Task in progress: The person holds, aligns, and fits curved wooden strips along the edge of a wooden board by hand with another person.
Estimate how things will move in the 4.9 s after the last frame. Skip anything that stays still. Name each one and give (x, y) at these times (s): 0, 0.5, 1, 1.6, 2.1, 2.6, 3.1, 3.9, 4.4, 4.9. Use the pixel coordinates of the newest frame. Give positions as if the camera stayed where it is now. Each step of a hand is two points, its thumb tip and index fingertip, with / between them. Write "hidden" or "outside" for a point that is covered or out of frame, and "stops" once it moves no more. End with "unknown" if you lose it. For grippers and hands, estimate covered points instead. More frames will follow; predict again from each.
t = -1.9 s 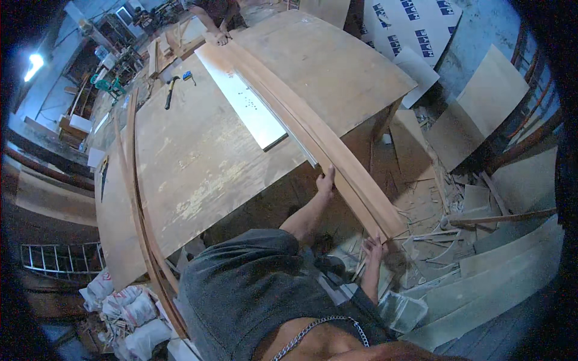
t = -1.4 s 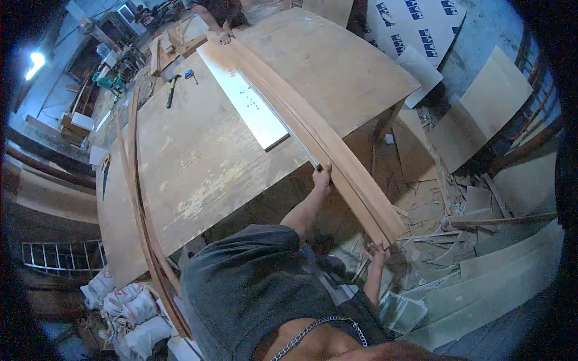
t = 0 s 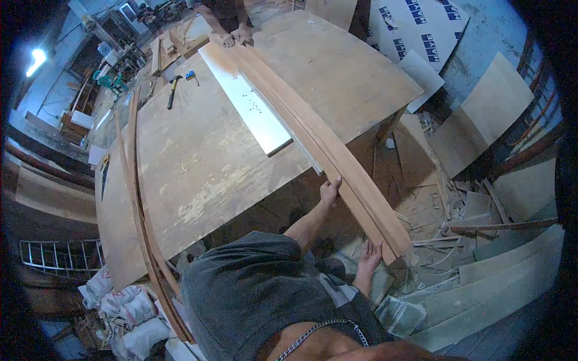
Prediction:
long narrow wooden strip: (320, 157) (321, 159) (320, 159) (324, 162) (324, 163) (327, 168) (330, 172) (331, 172) stops
left hand: (341, 175)/(340, 177) (343, 179)/(344, 181) (329, 164)/(329, 166) (341, 175)/(339, 178) (343, 177)/(344, 181) (346, 184)/(346, 186) (350, 187)/(350, 188) (352, 193)/(353, 193) (353, 193)/(353, 193) (337, 166)/(336, 171)
right hand: (382, 241)/(378, 238) (384, 244)/(378, 242) (386, 249)/(381, 245) (391, 256)/(389, 253) (393, 261)/(390, 257) (398, 265)/(394, 260) (396, 267)/(393, 262) (385, 247)/(385, 246) (387, 248)/(386, 248) (389, 255)/(388, 253)

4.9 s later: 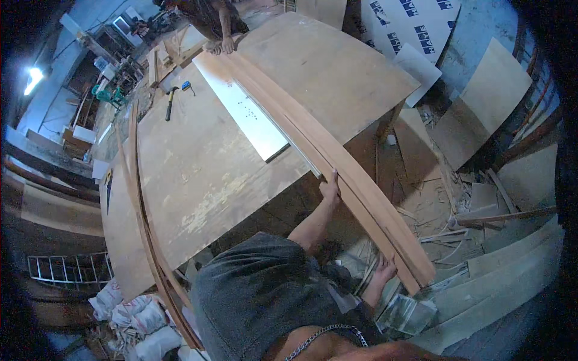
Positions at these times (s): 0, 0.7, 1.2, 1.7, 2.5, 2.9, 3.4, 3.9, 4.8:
long narrow wooden strip: (329, 173) (326, 175) (328, 178) (328, 179) (328, 179) (338, 185) stops
left hand: (331, 164)/(331, 169) (338, 174)/(338, 175) (346, 182)/(346, 183) (352, 190)/(352, 191) (353, 191)/(354, 191) (327, 166)/(328, 169) (336, 172)/(334, 174) (341, 177)/(341, 177) (336, 171)/(338, 175)
right hand: (393, 250)/(392, 248) (397, 256)/(398, 255) (402, 264)/(402, 259) (405, 272)/(406, 266) (393, 250)/(391, 245) (395, 253)/(394, 250) (401, 259)/(402, 256) (404, 264)/(404, 260) (394, 252)/(393, 249)

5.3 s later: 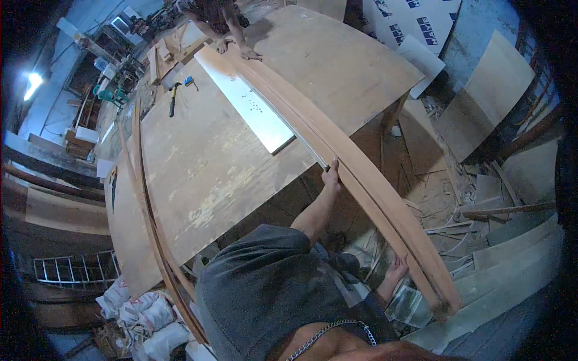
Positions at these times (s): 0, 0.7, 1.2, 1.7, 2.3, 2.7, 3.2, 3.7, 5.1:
left hand: (335, 156)/(334, 157) (343, 164)/(339, 163) (346, 167)/(342, 166) (350, 174)/(347, 171) (336, 156)/(336, 160) (342, 161)/(340, 162) stops
right hand: (406, 252)/(405, 248) (406, 258)/(405, 254) (399, 238)/(397, 237) (403, 244)/(401, 242) (407, 252)/(403, 248) (400, 246)/(397, 240) (403, 241)/(403, 239) stops

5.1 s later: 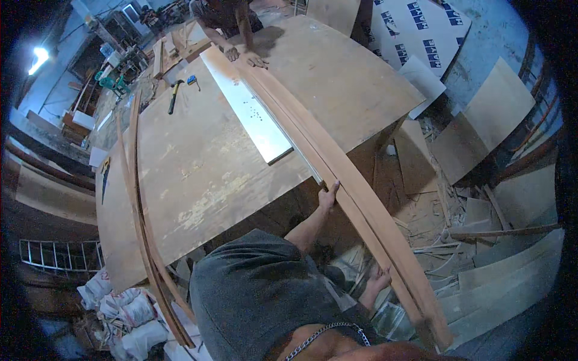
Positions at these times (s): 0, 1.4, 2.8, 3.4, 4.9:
left hand: (337, 180)/(336, 180) (346, 195)/(344, 193) (331, 174)/(328, 175) (328, 170)/(323, 170) (340, 180)/(337, 181)
right hand: (389, 263)/(389, 260) (391, 274)/(394, 269) (398, 274)/(397, 271) (399, 279)/(399, 277) (404, 287)/(402, 285)

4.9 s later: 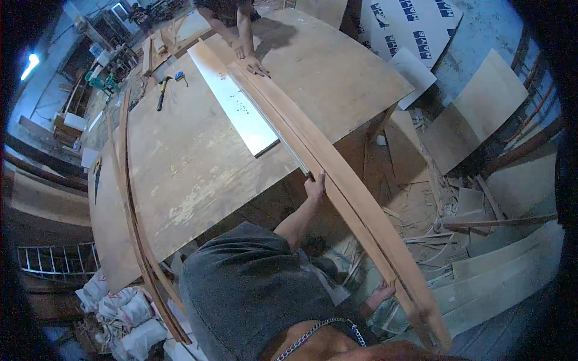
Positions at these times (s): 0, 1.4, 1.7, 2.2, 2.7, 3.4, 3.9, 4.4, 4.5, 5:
long narrow wooden strip: (336, 199) (331, 199) (332, 199) (334, 201) (336, 202) (339, 203) (340, 206) (341, 209) (341, 209) (347, 215)
left hand: (325, 170)/(322, 171) (321, 175)/(320, 177) (321, 176)/(320, 176) (323, 178)/(323, 178) (327, 180)/(326, 180) (329, 181)/(327, 180) (332, 186)/(331, 185) (337, 193)/(335, 190) (337, 194)/(335, 191) (350, 208)/(347, 206)
right hand: (396, 276)/(394, 273) (393, 280)/(395, 277) (396, 283)/(395, 279) (399, 284)/(398, 282) (405, 285)/(404, 280) (405, 288)/(405, 282) (403, 288)/(403, 283) (405, 289)/(404, 285) (405, 289)/(404, 284) (399, 287)/(399, 282)

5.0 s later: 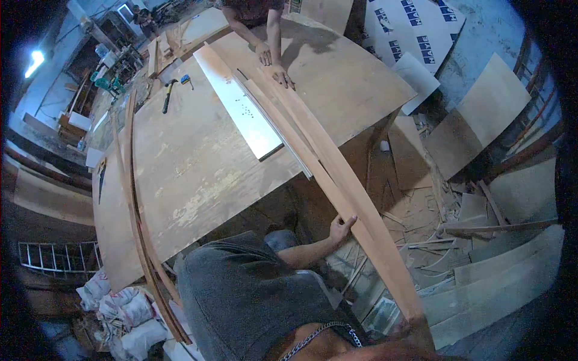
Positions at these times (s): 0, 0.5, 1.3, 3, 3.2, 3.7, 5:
long narrow wooden strip: (352, 222) (362, 226) (241, 201) (164, 190) (136, 198) (155, 218) (140, 219)
left hand: (355, 215)/(352, 212) (376, 236)/(373, 236) (228, 188)/(227, 186) (182, 210)/(184, 209) (156, 212)/(161, 218) (186, 315)/(182, 314) (175, 290)/(172, 287)
right hand: (402, 295)/(402, 290) (402, 296)/(402, 291) (359, 285)/(358, 277) (205, 202)/(211, 188) (257, 230)/(264, 222) (228, 251)/(231, 243) (156, 256)/(157, 235)

